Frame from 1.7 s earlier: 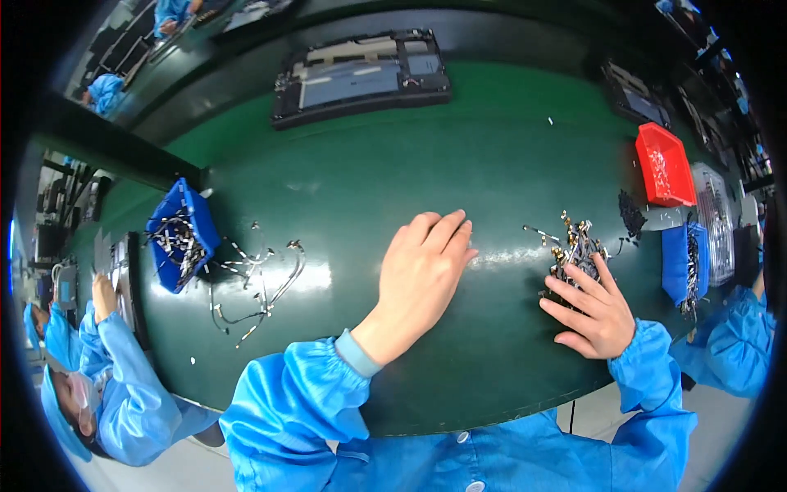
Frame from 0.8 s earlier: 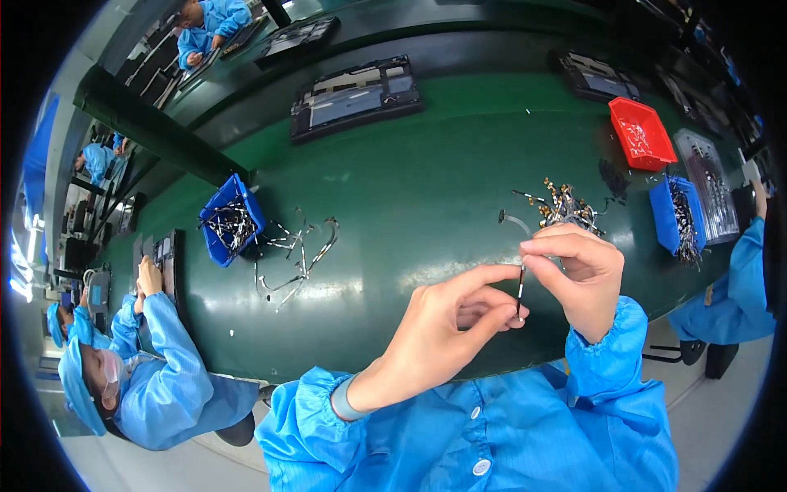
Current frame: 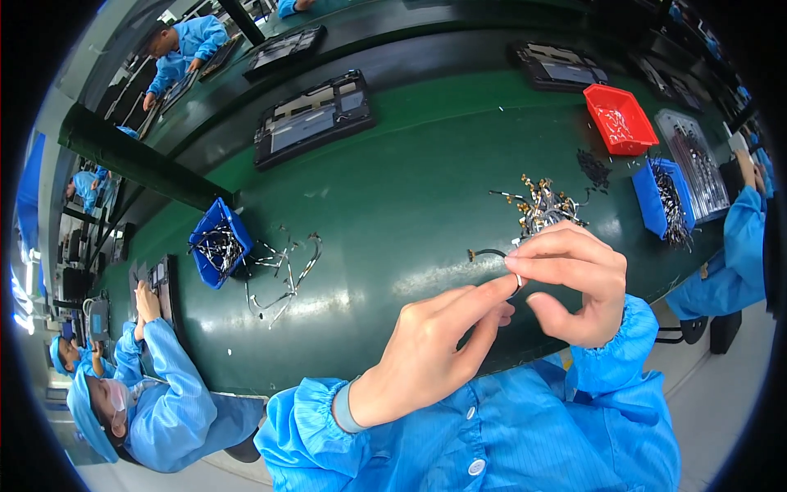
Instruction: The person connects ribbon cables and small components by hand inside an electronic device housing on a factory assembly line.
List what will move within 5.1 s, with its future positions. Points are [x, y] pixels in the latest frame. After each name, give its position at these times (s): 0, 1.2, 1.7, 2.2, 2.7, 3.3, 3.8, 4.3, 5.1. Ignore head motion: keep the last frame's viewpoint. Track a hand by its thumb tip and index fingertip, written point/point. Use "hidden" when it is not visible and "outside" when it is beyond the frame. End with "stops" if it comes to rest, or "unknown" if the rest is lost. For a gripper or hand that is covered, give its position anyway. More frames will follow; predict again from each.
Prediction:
black tablet housing with silver panels: [314, 118] [287, 127] [315, 100] [436, 244] stops
thin black ribbon cable: [510, 264] hidden hidden hidden [439, 323] [423, 257] [416, 252] stops
left hand: [496, 311]/[513, 275] [251, 138]/[251, 142] [264, 136]/[269, 140] [370, 316]/[371, 316] [433, 346]/[432, 338] [398, 341]/[401, 322] [380, 317]/[391, 292] [388, 298]/[395, 286] [411, 286]/[411, 289]
right hand: [525, 283]/[515, 267] [560, 88]/[548, 68] [370, 67]/[371, 46] [456, 148]/[438, 132] [446, 315]/[423, 300] [412, 269]/[407, 255] [414, 270]/[403, 227] [419, 246]/[408, 232] [418, 235]/[413, 225]

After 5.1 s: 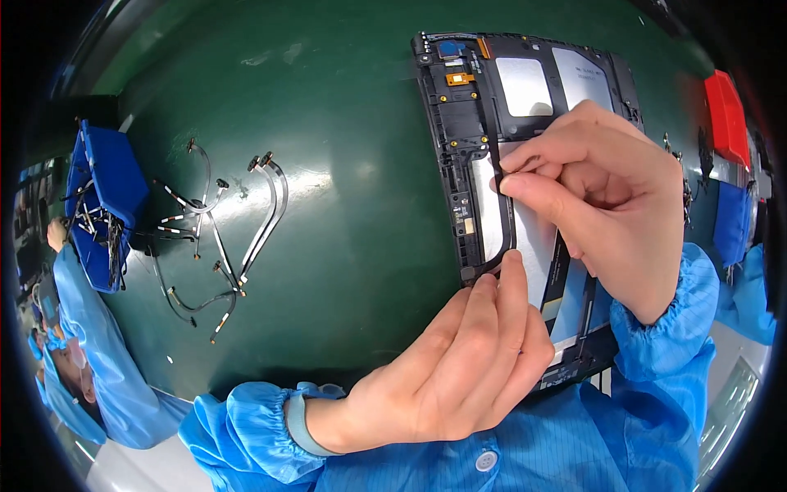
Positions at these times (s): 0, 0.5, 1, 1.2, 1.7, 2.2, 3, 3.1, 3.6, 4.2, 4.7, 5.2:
black tablet housing with silver panels: [541, 203] [552, 217] [549, 224] [507, 205] outside outside stops
black tablet housing with silver panels: outside outside outside outside outside outside [576, 115] [530, 163] [546, 213] stops
thin black ribbon cable: [510, 231] [516, 234] [471, 240] [391, 164] hidden hidden hidden hidden hidden hidden hidden hidden
thin black ribbon cable: hidden hidden hidden hidden hidden hidden [717, 212] [707, 246] [619, 385] [642, 375] [639, 376] [492, 360]
left hand: [497, 302]/[497, 307] [501, 319]/[496, 310] [471, 362]/[426, 311] [404, 352]/[363, 288] outside outside [449, 239]/[407, 175] [470, 305]/[429, 243] [608, 417]/[627, 375] [626, 399]/[650, 362] [624, 400]/[642, 383] [483, 389]/[503, 374]
right hand: [522, 187]/[519, 166] [540, 254]/[519, 205] [593, 314]/[657, 224] [677, 240]/[690, 205] [676, 196]/[684, 179] [679, 197]/[686, 180] [740, 219]/[741, 213] [736, 243]/[736, 236] [676, 363]/[677, 370] [658, 374]/[675, 370] [660, 375]/[675, 372] [740, 133]/[738, 113]

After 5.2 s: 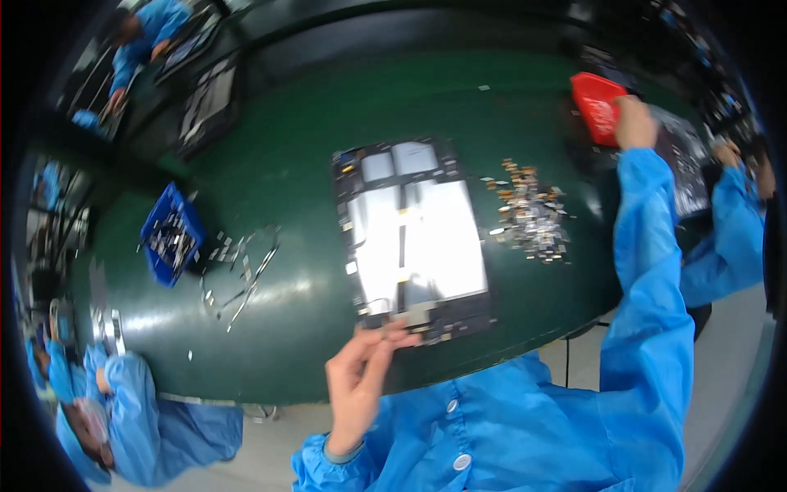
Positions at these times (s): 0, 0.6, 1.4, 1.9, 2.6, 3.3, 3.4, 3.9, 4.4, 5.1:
black tablet housing with silver panels: [412, 240] [412, 240] [412, 240] [412, 240] [412, 240] [412, 240] [412, 240] [412, 240] [396, 239] [270, 82]
thin black ribbon cable: [396, 330] [391, 292] [385, 240] [375, 239] [380, 237] [380, 246] [376, 248] [382, 245] [355, 237] hidden
left hand: [385, 341]/[400, 334] [376, 349]/[372, 332] [349, 287]/[351, 275] [387, 312]/[392, 294] [394, 279]/[383, 280] [388, 301]/[381, 296] [369, 310]/[365, 301] [350, 293]/[358, 276] [377, 339]/[337, 293] [236, 103]/[237, 104]
right hand: [621, 112]/[613, 96] [404, 268]/[378, 256] [393, 241]/[372, 212] [537, 119]/[525, 96] [389, 217]/[380, 205] [382, 247]/[363, 227] [379, 259]/[359, 235] [422, 252]/[412, 241] [485, 295]/[482, 292] [609, 106]/[603, 96]

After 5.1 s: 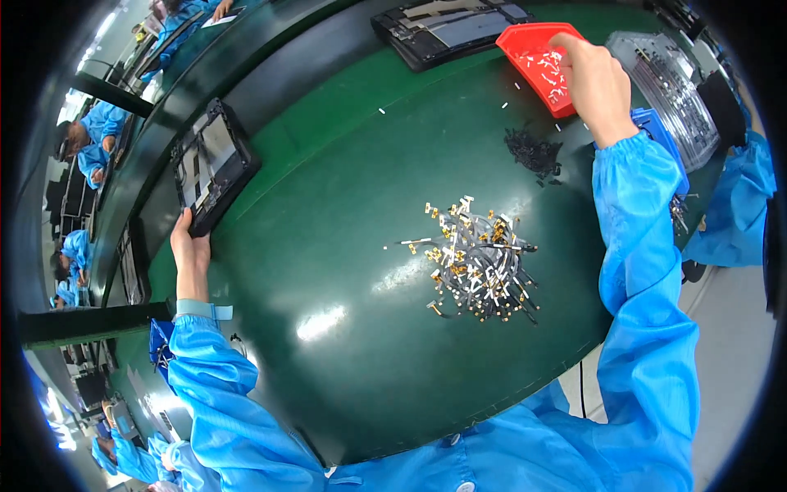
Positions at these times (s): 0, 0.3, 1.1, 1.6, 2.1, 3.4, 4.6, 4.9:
black tablet housing with silver panels: [213, 166] [163, 230] stops
thin black ribbon cable: [416, 242] [416, 242] [366, 293] hidden hidden [337, 316] [296, 311] hidden
left hand: [186, 207]/[190, 203] [306, 244]/[304, 215] [377, 339]/[368, 311] [363, 305]/[356, 281] [419, 232]/[426, 211] [472, 263]/[449, 256] [345, 350]/[320, 315] [274, 363]/[270, 338]
right hand: [572, 61]/[561, 50] [581, 100]/[556, 83] [555, 178]/[547, 157] [436, 300]/[413, 288] [472, 174]/[458, 158] [443, 205]/[425, 196] [477, 195]/[459, 187] [460, 276]/[444, 268]

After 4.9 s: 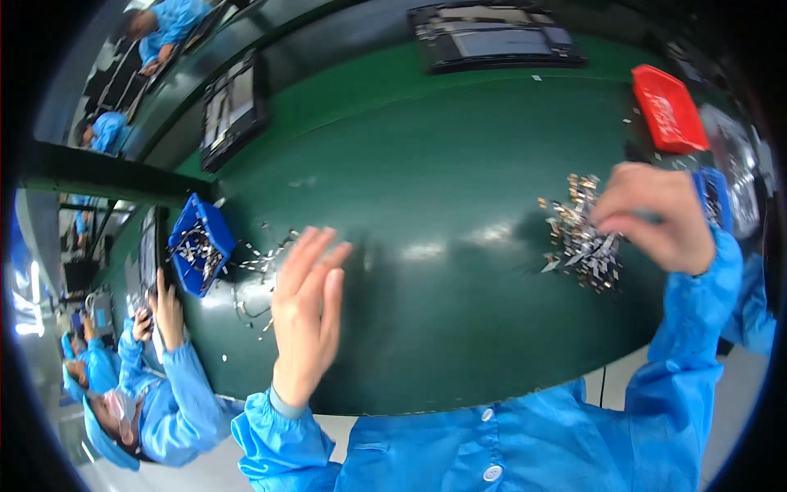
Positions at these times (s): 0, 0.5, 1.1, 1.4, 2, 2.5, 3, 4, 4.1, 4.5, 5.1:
black tablet housing with silver panels: [494, 37] [494, 37] [494, 37] [494, 37] [443, 42] [465, 182] [472, 254] stops
thin black ribbon cable: hidden [550, 353] [569, 351] [582, 335] [492, 330] [415, 321] [449, 344] [431, 267] [433, 269] [431, 265] [427, 259]
left hand: [349, 277]/[352, 247] [543, 377]/[560, 339] [560, 366]/[572, 347] [554, 341]/[562, 329] [383, 61]/[397, 63] [405, 331]/[424, 333] [441, 365]/[457, 365] [417, 323]/[403, 295] [416, 321]/[401, 296] [459, 337]/[432, 302] [459, 341]/[427, 297]
right hand: [608, 226]/[602, 214] [597, 300]/[597, 286] [585, 358]/[590, 345] [605, 310]/[601, 298] [577, 57]/[576, 31] [513, 93]/[473, 53] [477, 333]/[438, 313] [441, 261]/[424, 245] [441, 256]/[424, 243] [438, 252]/[421, 242] [435, 235]/[423, 228]

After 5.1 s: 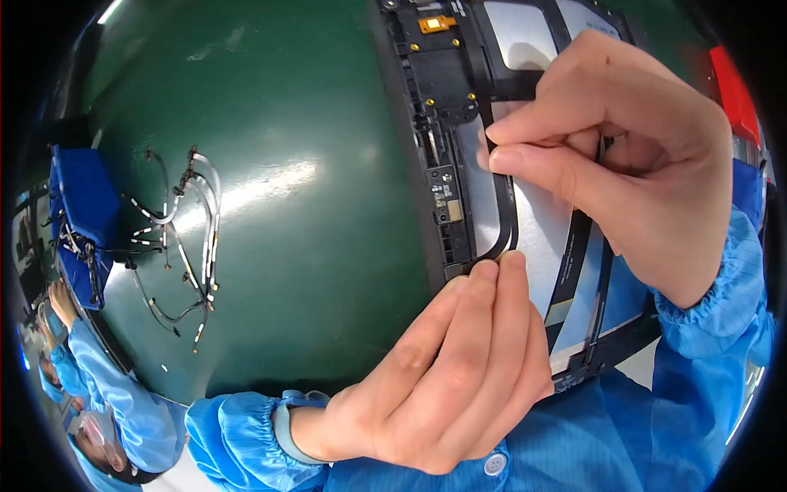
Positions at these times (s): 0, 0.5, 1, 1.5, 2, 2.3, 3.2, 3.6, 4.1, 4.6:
black tablet housing with silver panels: [535, 172] [516, 197] [576, 121] outside hidden hidden hidden hidden hidden hidden
thin black ribbon cable: [512, 215] [471, 233] [527, 53] hidden hidden hidden hidden hidden hidden hidden
left hand: [559, 372]/[501, 286] [489, 366]/[477, 309] [385, 264]/[241, 142] unknown
right hand: [531, 164]/[516, 148] [605, 309]/[614, 264] [620, 349]/[679, 288] [711, 156]/[715, 141] [700, 144]/[702, 118] [703, 189]/[707, 163] [691, 149]/[697, 135] [694, 155]/[698, 145] [682, 156]/[689, 140] [681, 174]/[682, 150]

